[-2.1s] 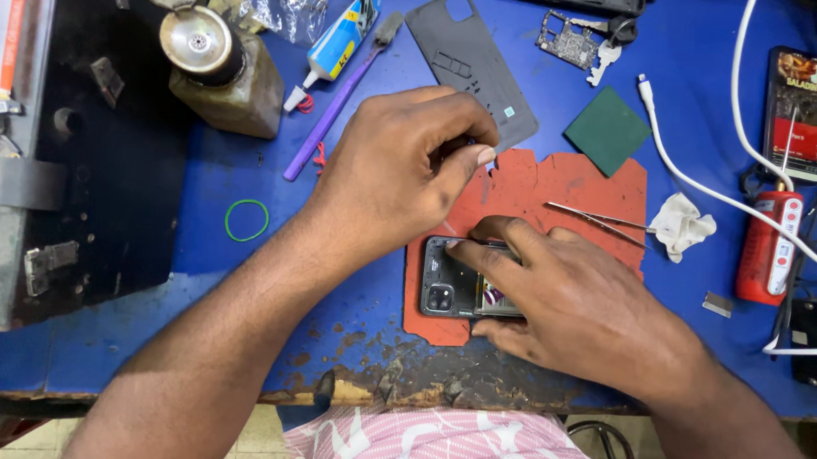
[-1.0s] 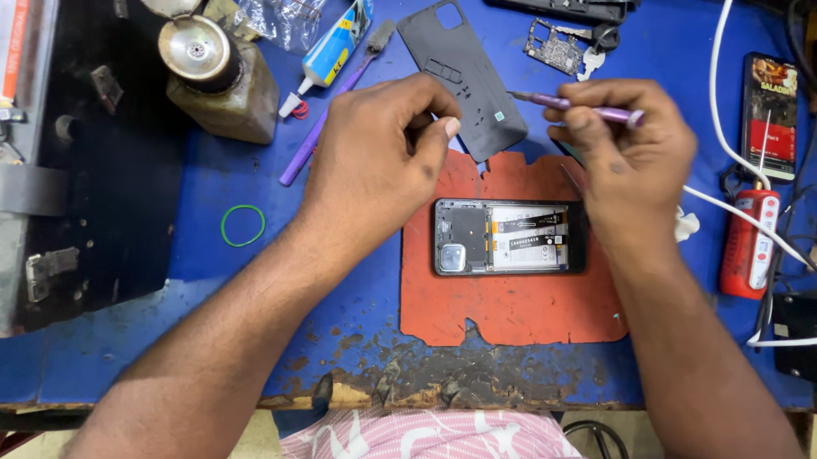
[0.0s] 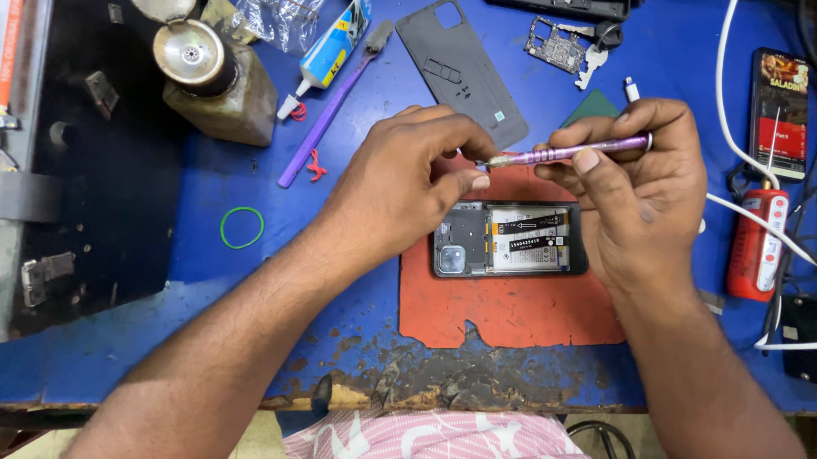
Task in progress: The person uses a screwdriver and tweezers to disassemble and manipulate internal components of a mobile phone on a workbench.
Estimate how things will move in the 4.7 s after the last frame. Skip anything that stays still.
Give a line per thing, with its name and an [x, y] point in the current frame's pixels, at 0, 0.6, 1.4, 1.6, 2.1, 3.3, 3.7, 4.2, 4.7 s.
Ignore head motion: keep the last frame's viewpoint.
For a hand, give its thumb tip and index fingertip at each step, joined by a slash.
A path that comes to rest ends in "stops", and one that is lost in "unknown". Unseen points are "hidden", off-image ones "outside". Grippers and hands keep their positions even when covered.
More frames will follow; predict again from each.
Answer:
purple precision screwdriver: [569, 152] [572, 156] [581, 169] [581, 170] [495, 269] [473, 273] [456, 273] [457, 273] [606, 193]
left hand: [477, 181]/[482, 154] [480, 179]/[473, 167] [484, 188]/[473, 172] [485, 184]/[472, 174] [468, 169]/[458, 159] [462, 159]/[466, 153] [466, 164]/[468, 156] [473, 182]/[468, 173] [486, 205]/[467, 188]
right hand: [584, 151]/[621, 135] [583, 158]/[625, 143] [592, 168]/[643, 160] [590, 169]/[640, 161] [508, 279]/[527, 269] [456, 293]/[478, 272] [456, 292]/[471, 273] [450, 292]/[480, 268] [574, 200]/[662, 182]

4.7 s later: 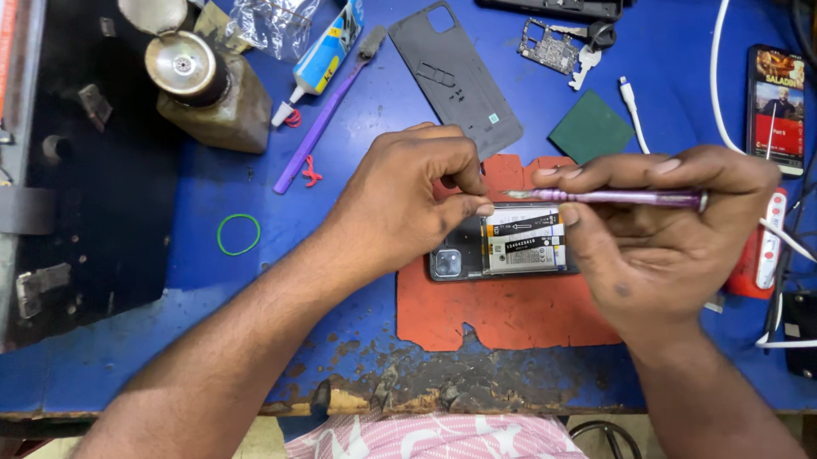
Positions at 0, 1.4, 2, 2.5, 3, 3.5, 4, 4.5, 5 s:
purple precision screwdriver: [605, 196] [500, 247] [476, 255] [473, 255] [560, 118] [574, 137] [590, 161] [583, 182] [577, 176]
left hand: [485, 209]/[465, 193] [443, 86]/[448, 101] [434, 91]/[448, 97] [434, 97]/[448, 101] [443, 96]/[455, 93] [451, 141]/[457, 120] [488, 187]/[484, 165] [481, 187]/[478, 176] [481, 198]/[470, 183]
right hand: [573, 203]/[662, 186] [493, 250]/[531, 232] [472, 265]/[484, 244] [466, 267]/[475, 237] [540, 117]/[584, 99] [555, 143]/[614, 113] [569, 160]/[638, 142] [556, 186]/[636, 163] [548, 184]/[626, 151]

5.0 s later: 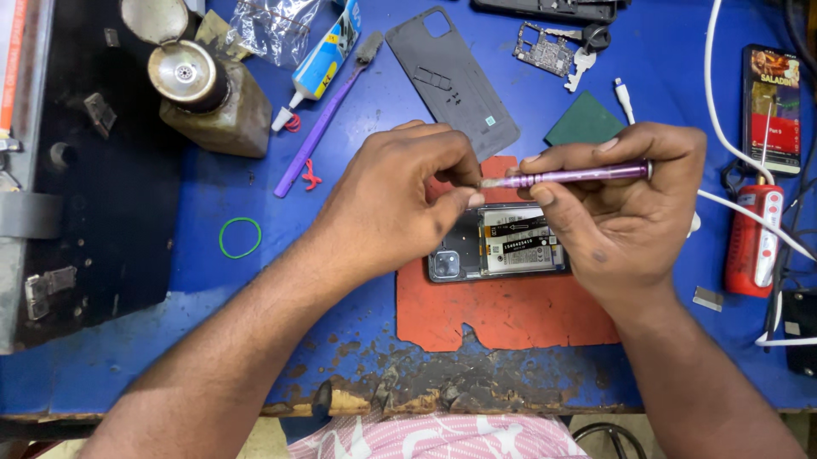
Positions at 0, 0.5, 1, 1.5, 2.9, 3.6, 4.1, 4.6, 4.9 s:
purple precision screwdriver: [569, 175] [480, 251] [451, 257] [440, 260] [522, 108] [549, 154] [554, 166] [559, 168] [639, 152]
left hand: [475, 197]/[464, 183] [390, 141]/[429, 114] [391, 137]/[427, 112] [394, 142]/[426, 116] [403, 138]/[430, 118] [461, 166]/[452, 135] [459, 160]/[451, 151] [456, 166]/[454, 158] [483, 234]/[488, 217]
right hand: [541, 183]/[616, 149] [478, 262]/[492, 254] [462, 267]/[468, 255] [445, 268]/[456, 255] [521, 111]/[541, 102] [552, 157]/[598, 154] [558, 167]/[606, 165] [568, 171]/[619, 168] [643, 149]/[694, 165]

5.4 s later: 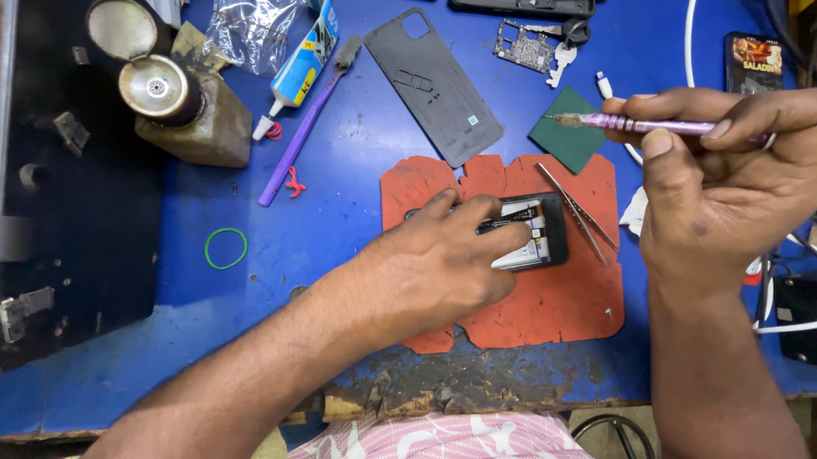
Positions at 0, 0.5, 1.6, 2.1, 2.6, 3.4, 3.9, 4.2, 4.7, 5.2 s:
purple precision screwdriver: [654, 126] [649, 124] [521, 225] [531, 221] [525, 226] [524, 222] [563, 212] [561, 214] [547, 214] [594, 188]
opened black smartphone with exposed battery: [488, 236] [474, 233] [432, 229] stops
left hand: [467, 301]/[472, 288] [482, 290]/[477, 281] [422, 276]/[463, 254] [449, 226]/[450, 215] [434, 218]/[461, 200] [455, 221]/[460, 209] [465, 227]/[449, 208] [471, 228]/[452, 210] [460, 227]/[450, 210] [471, 286]/[466, 186]
right hand: [665, 130]/[704, 146] [653, 130]/[700, 138] [532, 240]/[538, 231] [504, 233]/[528, 200] [499, 235]/[531, 210] [499, 237]/[527, 208] [540, 216]/[596, 188] [534, 220]/[590, 192] [517, 220]/[577, 193] [568, 194]/[634, 153]

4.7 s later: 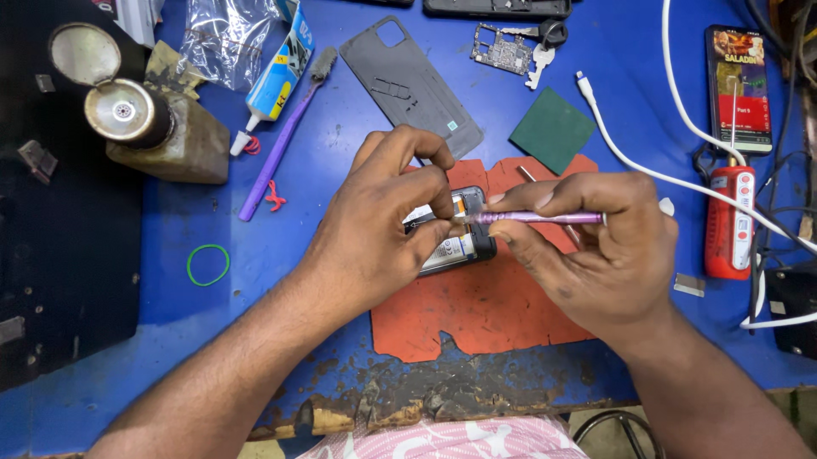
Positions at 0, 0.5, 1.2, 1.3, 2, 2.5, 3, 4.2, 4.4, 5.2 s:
purple precision screwdriver: [534, 218] [580, 191] [521, 210] [521, 210] [515, 214] [517, 212] [556, 168] [469, 96] [472, 102] [516, 172]
opened black smartphone with exposed battery: [419, 237] [417, 236] [401, 255] stops
left hand: [448, 233]/[436, 216] [462, 292]/[453, 192] [438, 304]/[436, 219] [438, 305]/[436, 220] [437, 305]/[439, 217] [437, 305]/[440, 219] [445, 306]/[442, 209] [412, 182]/[403, 176] [402, 177]/[395, 170] [435, 186]/[423, 172]
right hand: [504, 225]/[562, 197] [555, 197]/[618, 155] [502, 221]/[529, 191] [501, 221]/[529, 191] [479, 225]/[518, 190] [480, 221]/[519, 189] [522, 159]/[558, 135] [483, 100]/[476, 81] [488, 103]/[482, 87] [519, 180]/[551, 170]

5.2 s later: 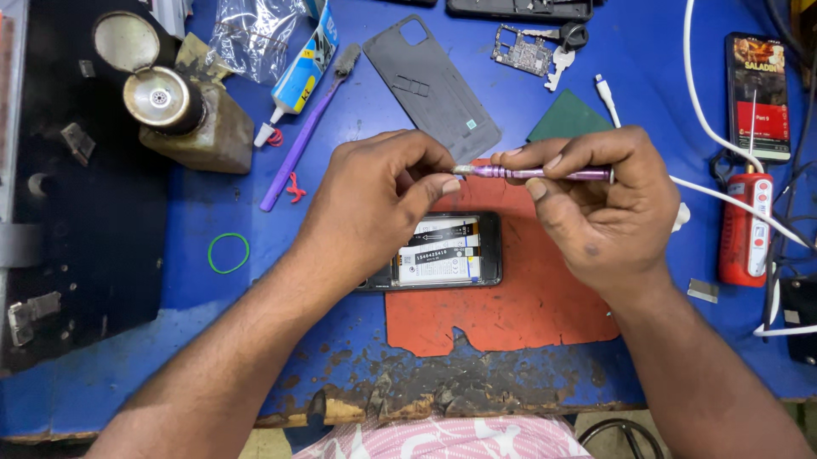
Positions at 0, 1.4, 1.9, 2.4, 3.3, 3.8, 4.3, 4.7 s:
purple precision screwdriver: [534, 172] [549, 181] [547, 184] [566, 187] [550, 201] stops
left hand: [454, 184]/[442, 170] [461, 195]/[454, 182] [455, 198]/[448, 185] [450, 195]/[440, 188] [453, 203]/[442, 201] [452, 205]/[441, 203] [449, 206]/[444, 202] [443, 208]/[444, 205]
right hand: [537, 180]/[568, 171] [553, 181]/[594, 162] [550, 185]/[586, 175] [577, 187]/[605, 168] [561, 205]/[562, 189] [561, 204]/[563, 190] [558, 209]/[561, 193] [552, 208]/[560, 196]

